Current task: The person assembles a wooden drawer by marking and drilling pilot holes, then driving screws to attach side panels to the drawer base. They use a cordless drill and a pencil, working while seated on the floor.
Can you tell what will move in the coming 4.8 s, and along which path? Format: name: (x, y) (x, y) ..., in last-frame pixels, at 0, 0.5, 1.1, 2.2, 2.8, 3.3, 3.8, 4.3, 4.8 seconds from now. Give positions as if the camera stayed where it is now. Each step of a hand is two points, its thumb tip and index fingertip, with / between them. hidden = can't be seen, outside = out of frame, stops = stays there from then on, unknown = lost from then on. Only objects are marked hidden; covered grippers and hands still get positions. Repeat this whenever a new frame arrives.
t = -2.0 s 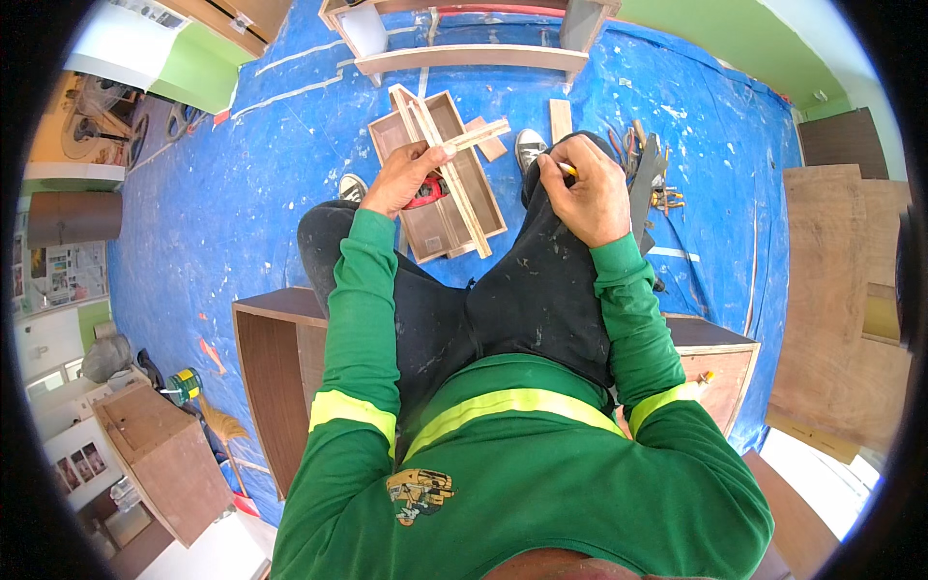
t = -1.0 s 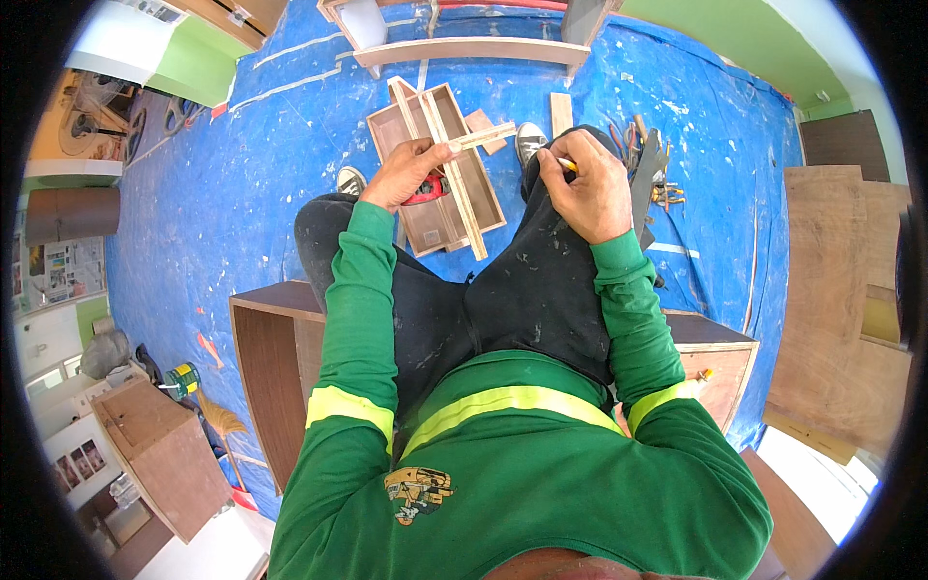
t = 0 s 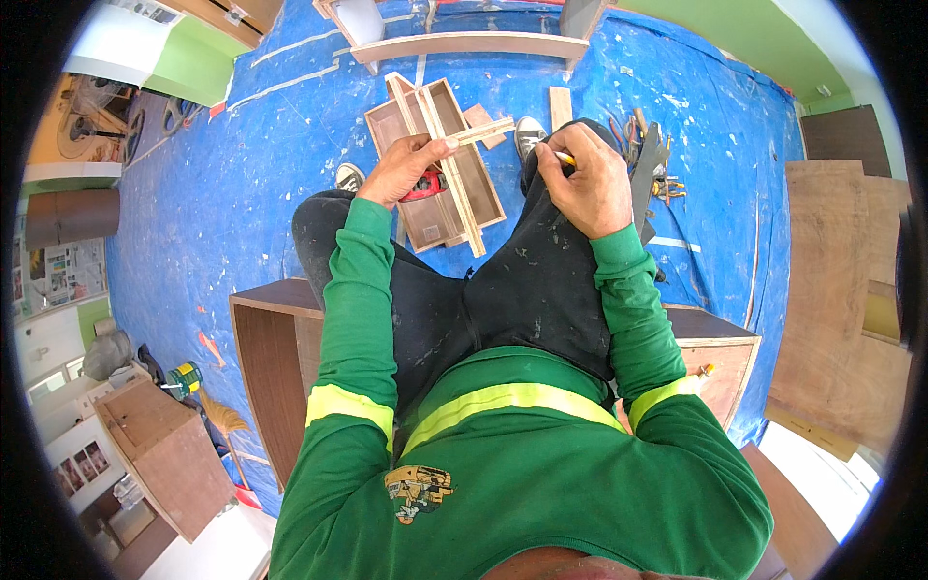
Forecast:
long plywood board: (452, 175) (449, 174) (399, 184) (381, 198) (470, 172) (526, 219) (479, 186) (404, 189) (398, 204)
small plywood piece: (480, 132) (474, 127) (410, 139) (381, 159) (468, 133) (536, 195) (496, 151) (434, 136) (439, 161)
orange cordless drill: hidden hidden (636, 272) (659, 279) (750, 178) (620, 70) (633, 80) (555, 94) (496, 131)
red tape measure: (423, 184) (420, 182) (372, 203) (364, 226) (458, 196) (509, 240) (508, 272) stops
left hand: (451, 140)/(446, 156) (443, 138)/(443, 151) (384, 150)/(395, 158) (362, 171)/(375, 180) (451, 151)/(460, 167) (530, 198)/(520, 219) (475, 156)/(481, 166) (384, 141)/(422, 144) (394, 152)/(433, 162)
right hand: (542, 148)/(557, 152) (547, 148)/(561, 153) (574, 233)/(572, 237) (632, 291)/(642, 295) (717, 165)/(732, 148) (592, 82)/(587, 68) (594, 80)/(590, 73) (495, 124)/(502, 88) (470, 181)/(466, 133)

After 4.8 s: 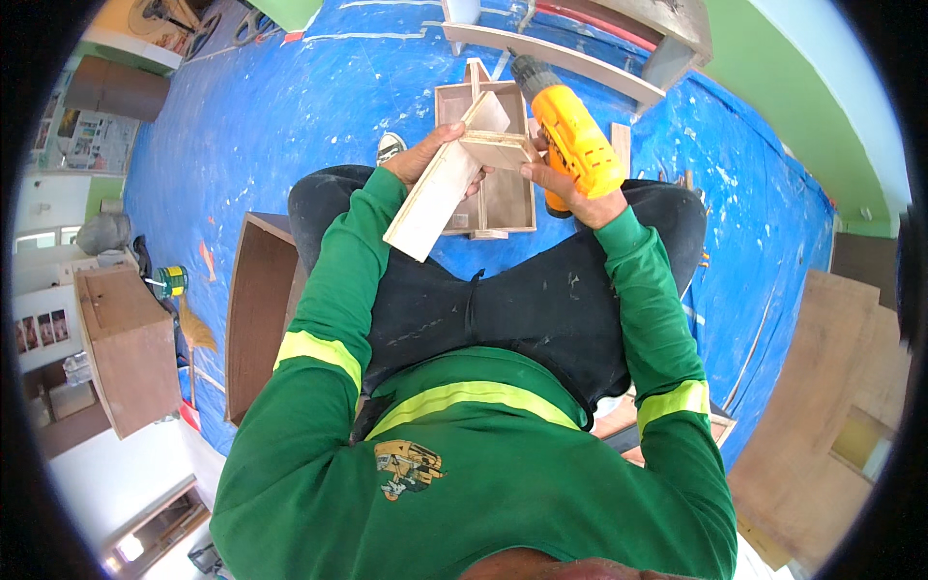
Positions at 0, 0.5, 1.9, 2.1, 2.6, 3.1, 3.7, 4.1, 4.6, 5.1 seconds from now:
long plywood board: (445, 177) (462, 163) (531, 166) (551, 168) (533, 162) (560, 175) (527, 198) (506, 182) (490, 188) (483, 187)
small plywood piece: (499, 149) (507, 146) (657, 243) (616, 259) (597, 244) (607, 244) (607, 244) (607, 244) (607, 244) hidden
orange cordless drill: (570, 133) (566, 142) (726, 272) (667, 265) (636, 236) (646, 233) stops
yellow pencil: hidden hidden (578, 279) (578, 279) (578, 279) (582, 274) (587, 267) (591, 262) (677, 227) (555, 228)
left hand: (460, 126)/(490, 150) (463, 110)/(497, 144) (533, 127)/(544, 157) (550, 128)/(559, 174) (532, 119)/(538, 161) (562, 125)/(571, 162) (532, 210)/(514, 205) (503, 171)/(500, 153) (487, 198)/(477, 165) (487, 196)/(483, 162)
right hand: (522, 176)/(532, 132) (527, 180)/(541, 136) (661, 257)/(668, 255) (617, 265)/(624, 264) (600, 250)/(613, 248) (578, 279)/(582, 281) (580, 276)/(580, 279) (600, 252)/(602, 252) (676, 221)/(678, 193) (542, 218)/(540, 203)

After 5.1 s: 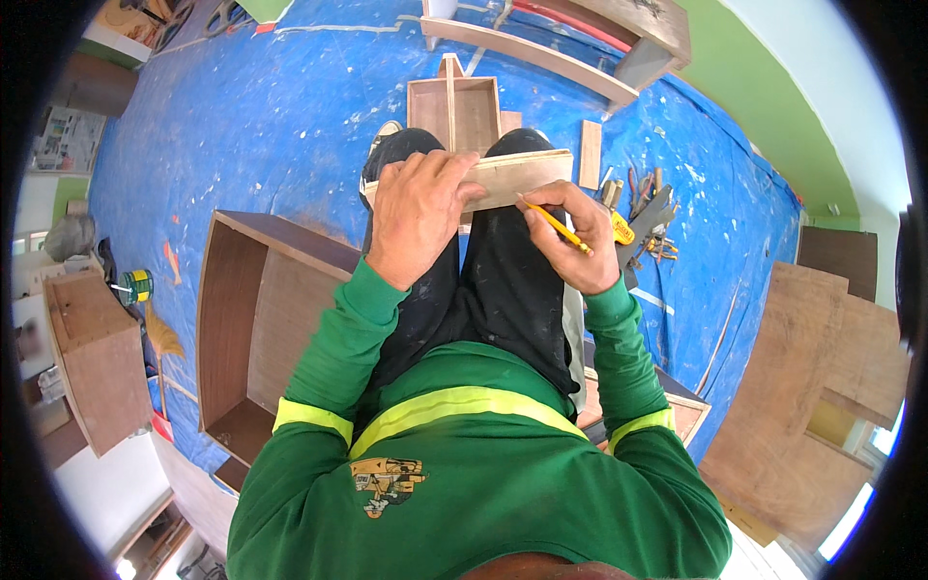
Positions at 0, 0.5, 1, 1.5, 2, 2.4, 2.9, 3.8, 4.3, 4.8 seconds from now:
yellow pencil: (555, 225) (550, 180) (544, 176) (543, 174) (543, 173) (541, 172) (540, 170) (546, 189) stops
left hand: (476, 192)/(473, 158) (476, 178)/(471, 149) stops
right hand: (532, 214)/(530, 200) (519, 175)/(524, 166) (516, 171)/(524, 168) (516, 171)/(521, 166) (516, 170)/(522, 163) (516, 169)/(522, 164) (514, 166)/(520, 161) (520, 191)/(526, 187) stops

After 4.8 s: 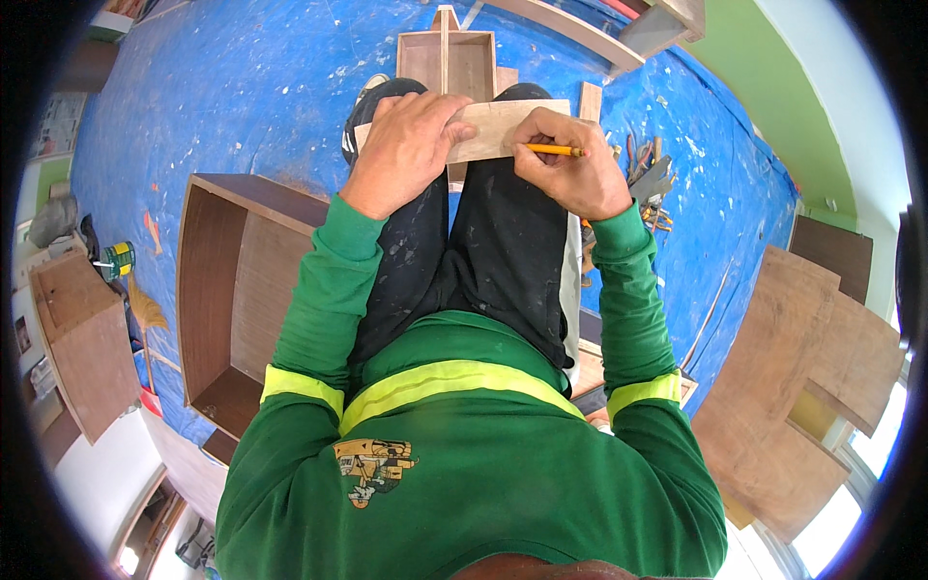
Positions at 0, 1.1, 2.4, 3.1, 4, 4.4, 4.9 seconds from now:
long plywood board: (464, 132) (470, 131) (491, 154) (492, 146) stops
yellow pencil: (551, 149) (613, 133) (511, 194) (500, 172) (502, 165) stops
left hand: (466, 130)/(462, 102) (397, 180)/(376, 103) (403, 180)/(392, 143) (408, 168)/(391, 132) stops
right hand: (518, 153)/(525, 147) (577, 120)/(584, 110) (483, 186)/(490, 174) (473, 166)/(479, 149) (474, 158)/(478, 144) stops

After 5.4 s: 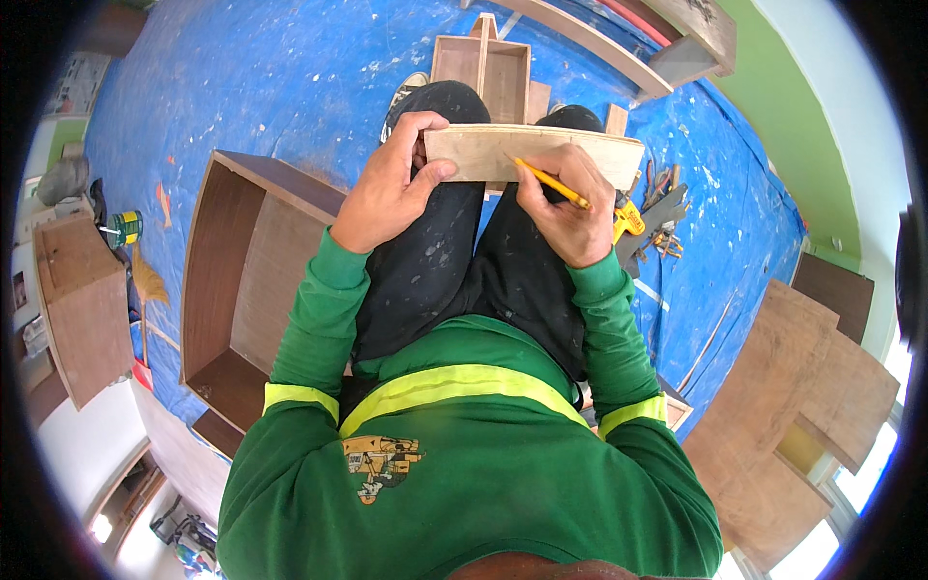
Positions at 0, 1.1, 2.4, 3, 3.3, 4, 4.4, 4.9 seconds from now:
long plywood board: (534, 155) (529, 148) (524, 146) (512, 147) (505, 147) (510, 153) (488, 112) (294, 192)
orange cordless drill: (628, 220) (628, 220) (628, 220) (628, 220) (628, 220) (629, 218) (621, 227) (724, 232)
yellow pencil: (552, 183) (537, 194) (533, 185) (615, 246) (553, 265) (538, 261) hidden hidden
left hand: (453, 165)/(439, 127) (449, 157)/(438, 119) (444, 154)/(436, 120) (463, 156)/(461, 94) (472, 195)/(489, 96) (488, 203)/(506, 87) (462, 156)/(452, 69) (306, 228)/(268, 204)
right hand: (518, 175)/(529, 164) (513, 188)/(521, 180) (507, 184)/(518, 175) (600, 243)/(595, 258) (535, 266)/(540, 283) (596, 226)/(616, 237) (599, 228)/(604, 227) (713, 242)/(704, 228)

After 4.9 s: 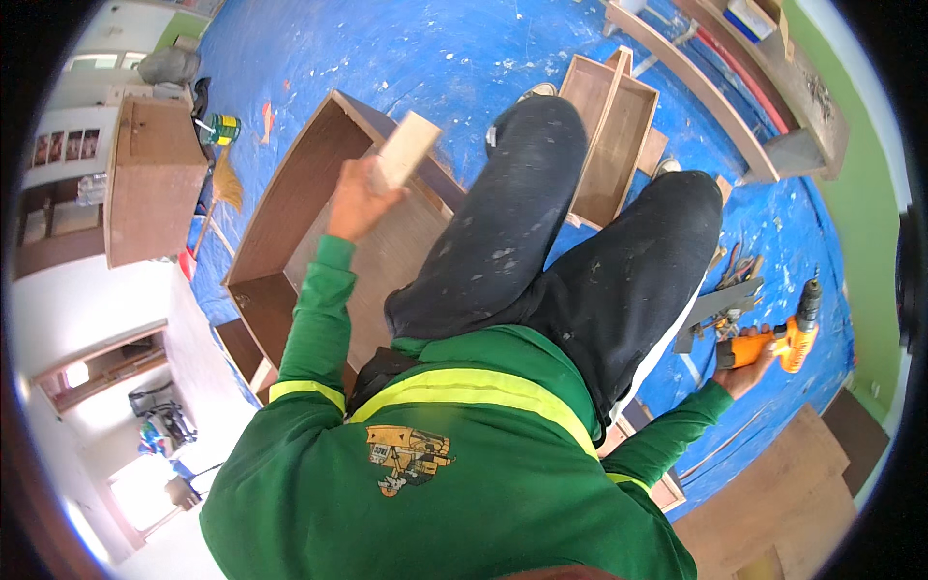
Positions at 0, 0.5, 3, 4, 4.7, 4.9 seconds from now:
long plywood board: (402, 154) (434, 114) (584, 297) stops
orange cordless drill: (783, 336) (838, 315) (778, 406) (680, 484) (644, 487) (641, 490)
small black screw: hidden hidden hidden (612, 316) (612, 326) (616, 335)
left hand: (402, 190)/(373, 155) (441, 163)/(412, 122) (795, 55)/(788, 40) (605, 299)/(614, 312) (606, 323)/(616, 339) (608, 332)/(623, 348)
right hand: (770, 344)/(766, 327) (842, 333)/(853, 273) (742, 419)/(752, 383) (639, 478)/(653, 457) (610, 479)/(647, 457) (622, 484)/(649, 462)

